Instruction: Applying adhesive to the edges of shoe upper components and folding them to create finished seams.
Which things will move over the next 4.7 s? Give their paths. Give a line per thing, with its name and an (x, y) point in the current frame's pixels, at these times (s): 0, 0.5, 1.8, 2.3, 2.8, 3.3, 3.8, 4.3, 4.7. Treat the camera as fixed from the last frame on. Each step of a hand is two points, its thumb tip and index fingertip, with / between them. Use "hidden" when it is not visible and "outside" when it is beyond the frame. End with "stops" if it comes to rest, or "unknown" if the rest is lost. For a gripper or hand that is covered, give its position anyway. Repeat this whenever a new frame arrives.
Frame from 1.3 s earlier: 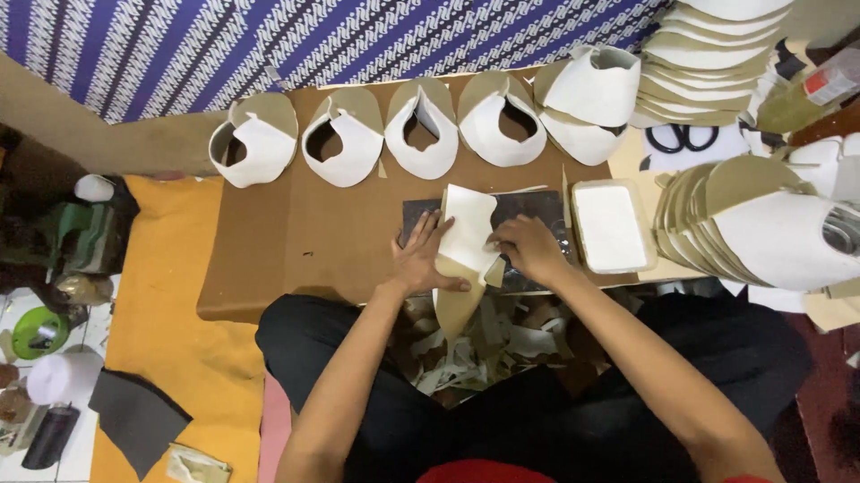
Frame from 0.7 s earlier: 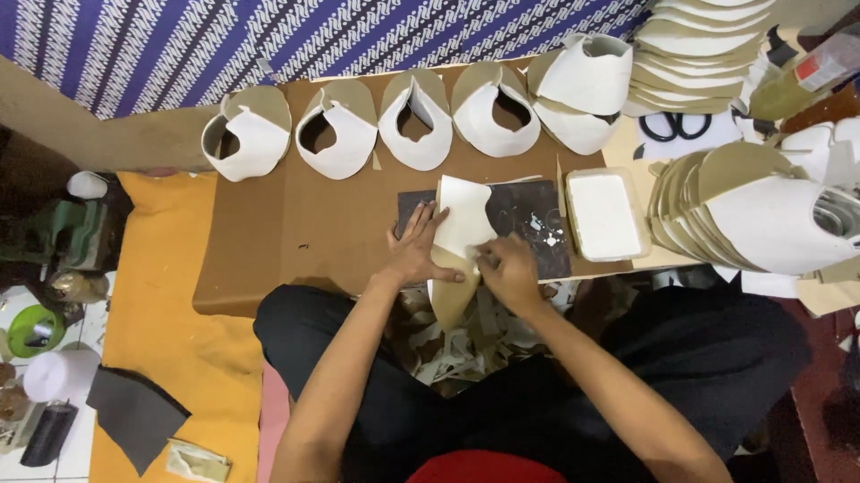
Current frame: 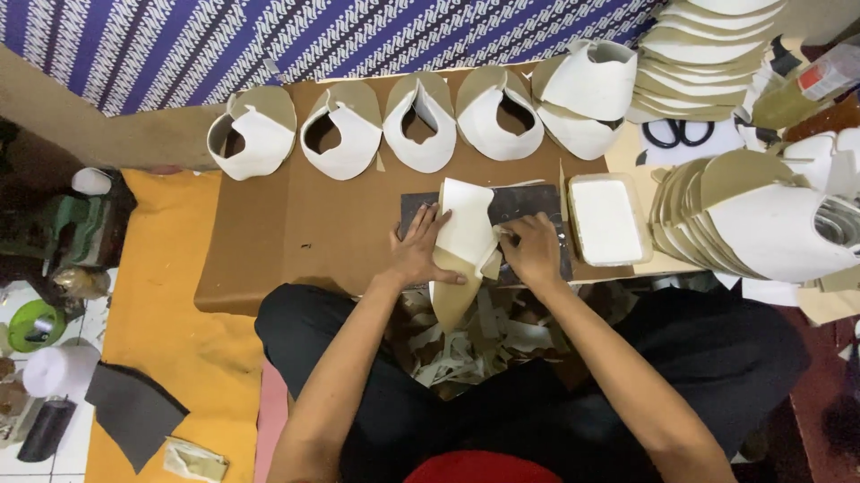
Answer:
small glue applicator pad: (501, 232) (456, 253) (498, 174) (492, 184) (481, 221) (470, 265) (489, 248) (477, 269) (485, 216)
right hand: (505, 237)/(505, 230) (464, 254)/(454, 251) (499, 173)/(505, 172) (492, 183)/(503, 178) (476, 218)/(473, 221) (467, 266)/(463, 260) (496, 252)/(491, 246) (477, 271)/(472, 265) (486, 217)/(486, 214)

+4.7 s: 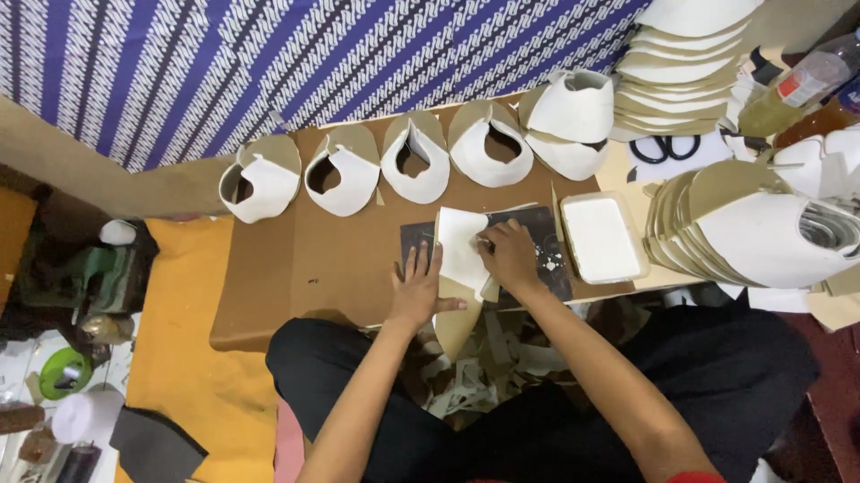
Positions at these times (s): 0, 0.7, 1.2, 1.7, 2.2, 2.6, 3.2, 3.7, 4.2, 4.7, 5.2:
white and tan shoe upper: (458, 275) (449, 272) (459, 272) (466, 244) (511, 180) (493, 94) (495, 118) (514, 106) (550, 103) stops
small glue applicator pad: (478, 241) (450, 231) (506, 240) (493, 251) (540, 180) (550, 70) (521, 116) (541, 133) (547, 183) (555, 238) hidden
white and tan shoe upper: (759, 229) (759, 229) (759, 229) (759, 229) (759, 229) (759, 229) (759, 229) (759, 229) (759, 229) (777, 227) (858, 156)
left hand: (467, 306)/(438, 247) (462, 302)/(428, 248) (462, 297)/(427, 271) (458, 275)/(461, 255) (426, 136)/(431, 146) (435, 101)/(444, 101) (477, 93)/(448, 85) (521, 142)/(472, 90) (726, 224)/(720, 175) (856, 261)/outside outside
right hand: (479, 243)/(479, 240) (450, 233)/(451, 230) (512, 243)/(512, 236) (492, 254)/(486, 245) (540, 189)/(535, 164) (550, 71)/(553, 67) (524, 109)/(526, 115) (543, 132)/(543, 132) (557, 246)/(553, 230) (559, 236)/(552, 229) (553, 244)/(549, 208)

